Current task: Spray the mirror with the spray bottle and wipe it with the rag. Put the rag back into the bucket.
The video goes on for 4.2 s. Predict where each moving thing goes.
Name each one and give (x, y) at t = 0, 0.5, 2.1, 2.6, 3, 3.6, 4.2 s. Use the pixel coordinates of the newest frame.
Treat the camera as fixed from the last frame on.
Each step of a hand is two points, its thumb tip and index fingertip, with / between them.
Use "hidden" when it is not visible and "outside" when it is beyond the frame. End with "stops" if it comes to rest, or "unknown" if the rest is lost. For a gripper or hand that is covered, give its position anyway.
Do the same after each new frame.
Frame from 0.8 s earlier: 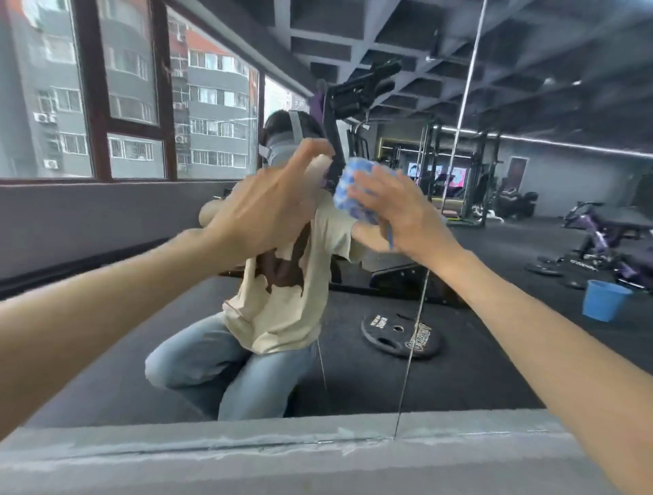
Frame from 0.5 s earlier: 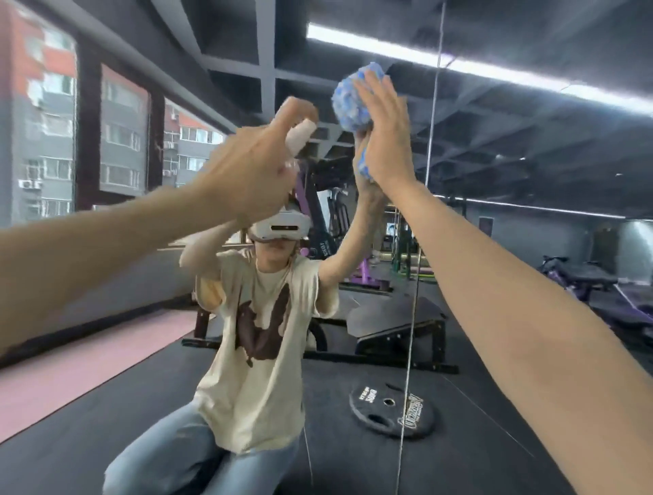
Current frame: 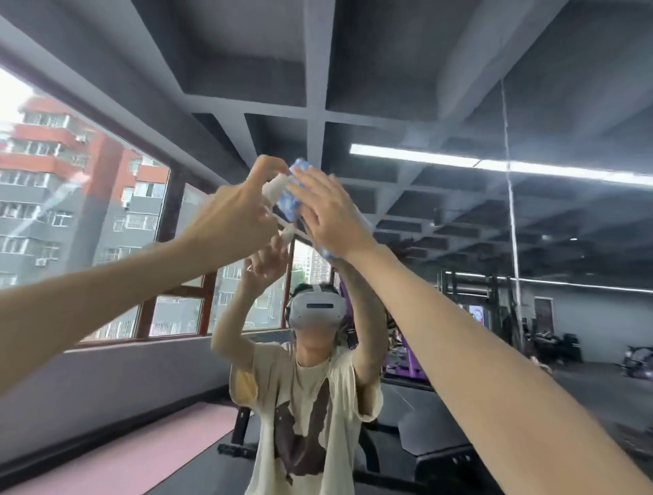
blue and white wavy-striped rag: (296, 194) (194, 144) hidden (337, 258) (567, 305) outside outside
small clear spray bottle with white top: (271, 192) (200, 43) (213, 43) (308, 173) (520, 273) outside outside
left hand: (266, 215)/(284, 171) (210, 68)/(215, 20) (213, 66)/(227, 22) (303, 177)/(308, 169) (529, 283)/(512, 272) outside outside
right hand: (305, 199)/(291, 181) (220, 134)/(200, 129) unknown

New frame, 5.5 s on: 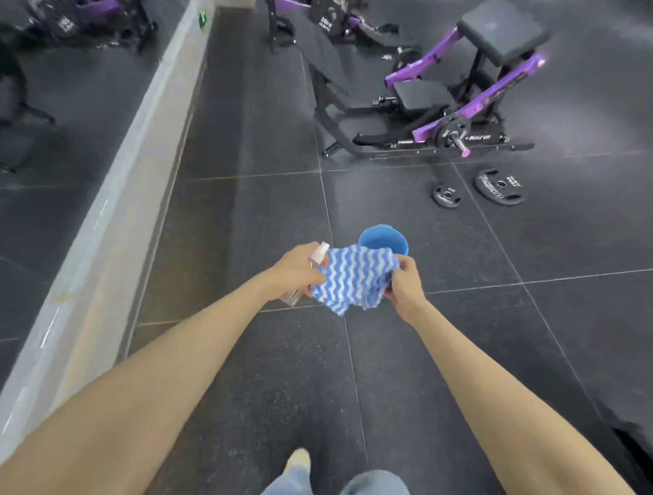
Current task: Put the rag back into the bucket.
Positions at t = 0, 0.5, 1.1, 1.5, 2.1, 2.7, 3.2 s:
blue and white wavy-striped rag: (354, 277) (418, 213) (390, 232) (389, 254) (386, 267) (394, 261) (393, 266)
small clear spray bottle with white top: (307, 274) (393, 213) (380, 236) (382, 264) (379, 274) (380, 243) (377, 260)
left hand: (318, 279)/(325, 267) (401, 215)/(405, 197) (384, 242)/(370, 226) (388, 268)/(371, 259) (386, 275)/(371, 273) (381, 254)/(374, 254) (376, 258)/(380, 264)
right hand: (384, 272)/(381, 269) (423, 206)/(424, 205) (393, 221)/(392, 219) (386, 240)/(381, 239) (381, 257)/(377, 252) (379, 236)/(381, 234) (374, 256)/(372, 260)

